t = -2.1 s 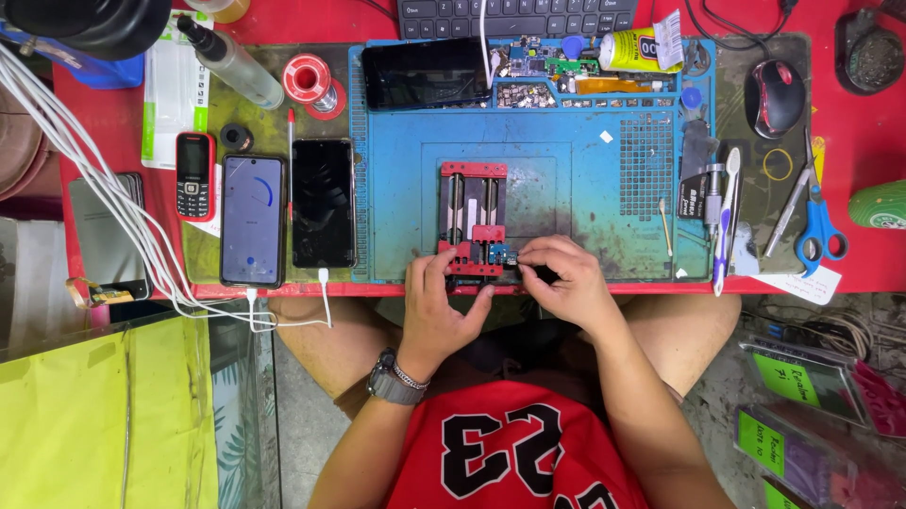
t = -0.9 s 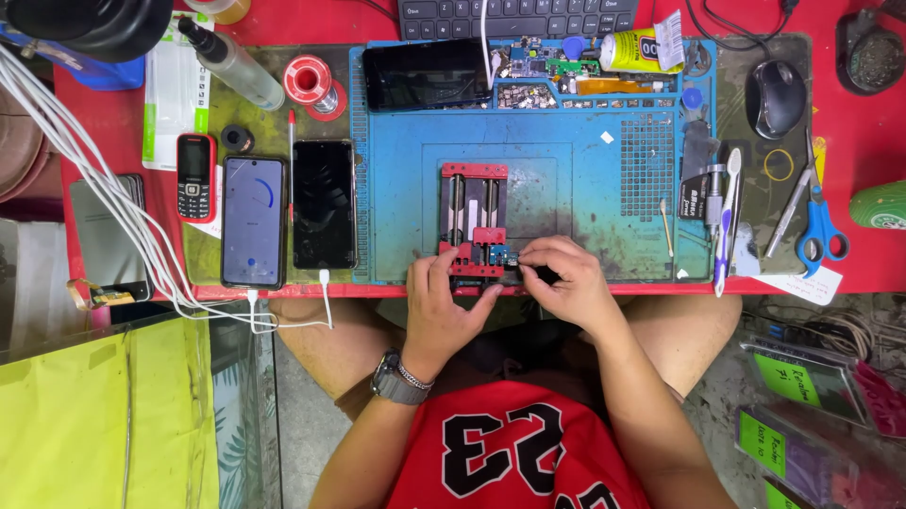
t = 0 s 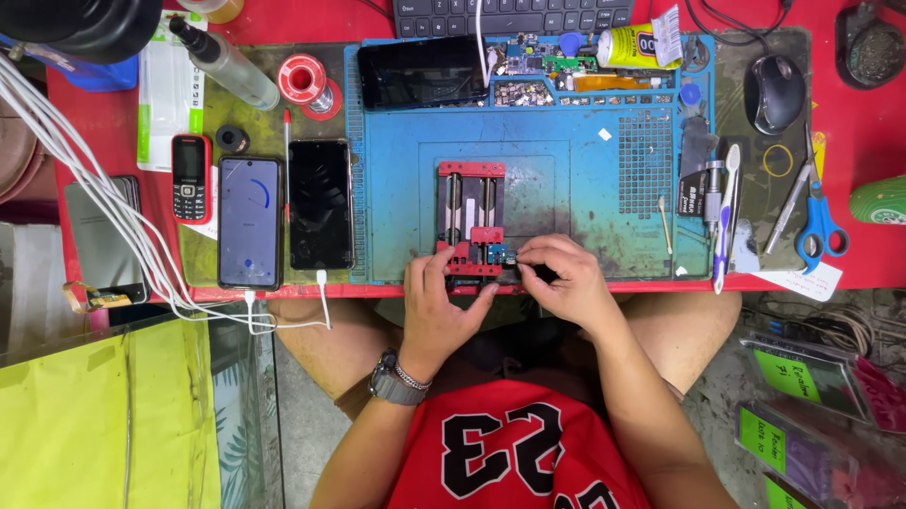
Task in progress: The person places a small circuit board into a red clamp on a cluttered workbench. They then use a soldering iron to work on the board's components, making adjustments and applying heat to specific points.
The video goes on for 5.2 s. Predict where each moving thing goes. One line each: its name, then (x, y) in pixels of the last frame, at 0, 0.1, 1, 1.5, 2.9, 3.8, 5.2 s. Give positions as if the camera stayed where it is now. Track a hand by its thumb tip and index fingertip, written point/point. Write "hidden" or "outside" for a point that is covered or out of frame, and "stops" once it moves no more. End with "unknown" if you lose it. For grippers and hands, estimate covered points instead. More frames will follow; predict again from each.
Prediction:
left hand: (495, 286)/(454, 249) (497, 287)/(454, 248) (493, 285)/(454, 251) (496, 284)/(459, 253) (495, 288)/(480, 285) (491, 287)/(484, 290) (482, 288)/(478, 292)

